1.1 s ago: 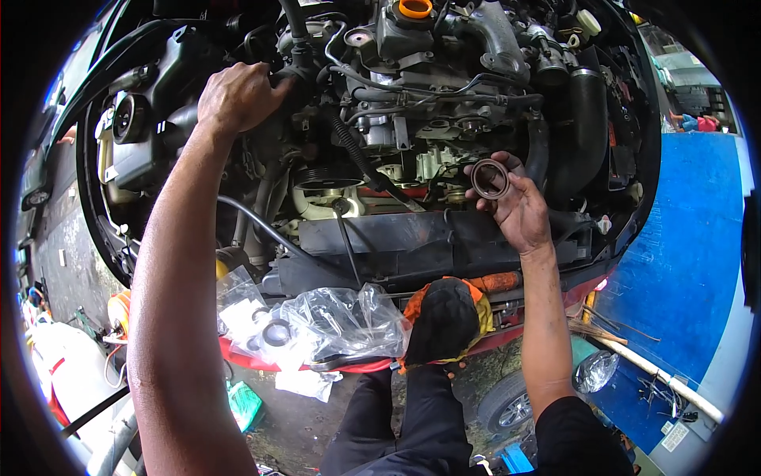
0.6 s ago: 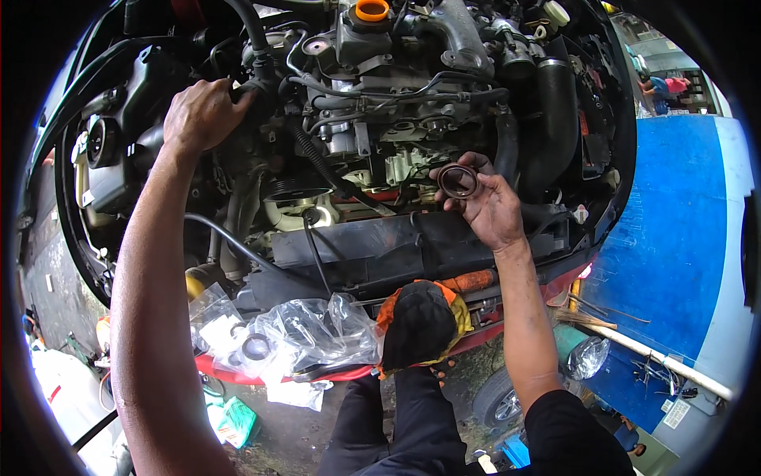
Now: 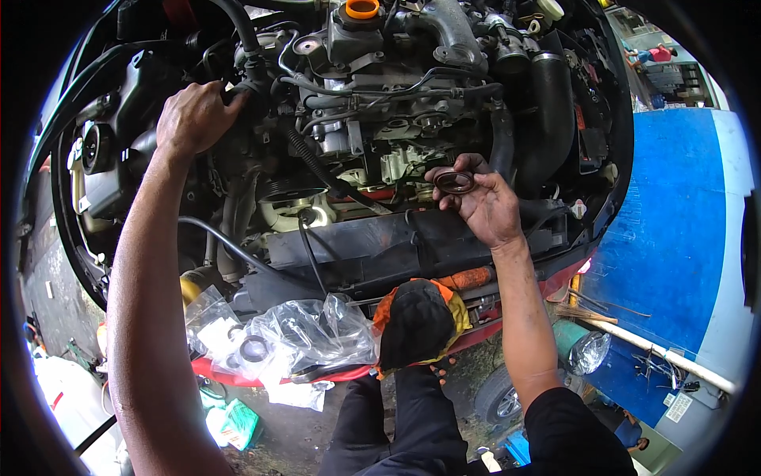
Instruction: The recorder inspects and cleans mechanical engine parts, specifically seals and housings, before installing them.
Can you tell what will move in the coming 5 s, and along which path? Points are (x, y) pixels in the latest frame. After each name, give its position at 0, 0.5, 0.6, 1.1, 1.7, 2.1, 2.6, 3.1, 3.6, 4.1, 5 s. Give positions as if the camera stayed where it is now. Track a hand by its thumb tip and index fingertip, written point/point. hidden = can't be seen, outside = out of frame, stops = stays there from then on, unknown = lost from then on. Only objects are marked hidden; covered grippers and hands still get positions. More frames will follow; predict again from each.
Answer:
brown ring-shaped oil seal: (454, 182) (456, 175) (451, 172) (452, 171) (472, 176) (467, 192) (460, 173) (464, 180) (466, 191) (466, 192) (446, 173)
right hand: (479, 175)/(458, 162) (479, 169)/(457, 155) (477, 162)/(456, 150) (477, 155)/(451, 150) (488, 155)/(462, 151) (483, 160)/(455, 172) (484, 151)/(448, 153) (485, 154)/(453, 154) (490, 163)/(451, 163) (488, 166)/(445, 166) (477, 165)/(447, 143)

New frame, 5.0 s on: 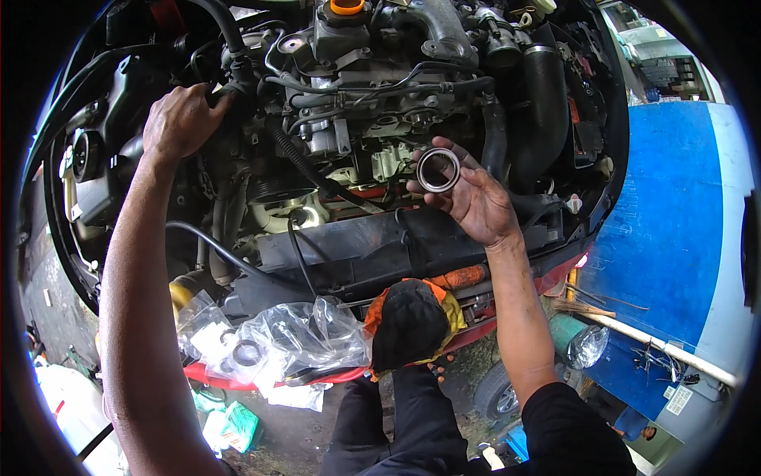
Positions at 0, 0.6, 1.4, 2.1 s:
left hand: (228, 95)/(202, 93) (229, 93)/(202, 96) (231, 93)/(202, 97) (242, 82)/(217, 75)
right hand: (469, 161)/(438, 139) (469, 179)/(439, 148) (463, 168)/(434, 143) (410, 172)/(410, 160)

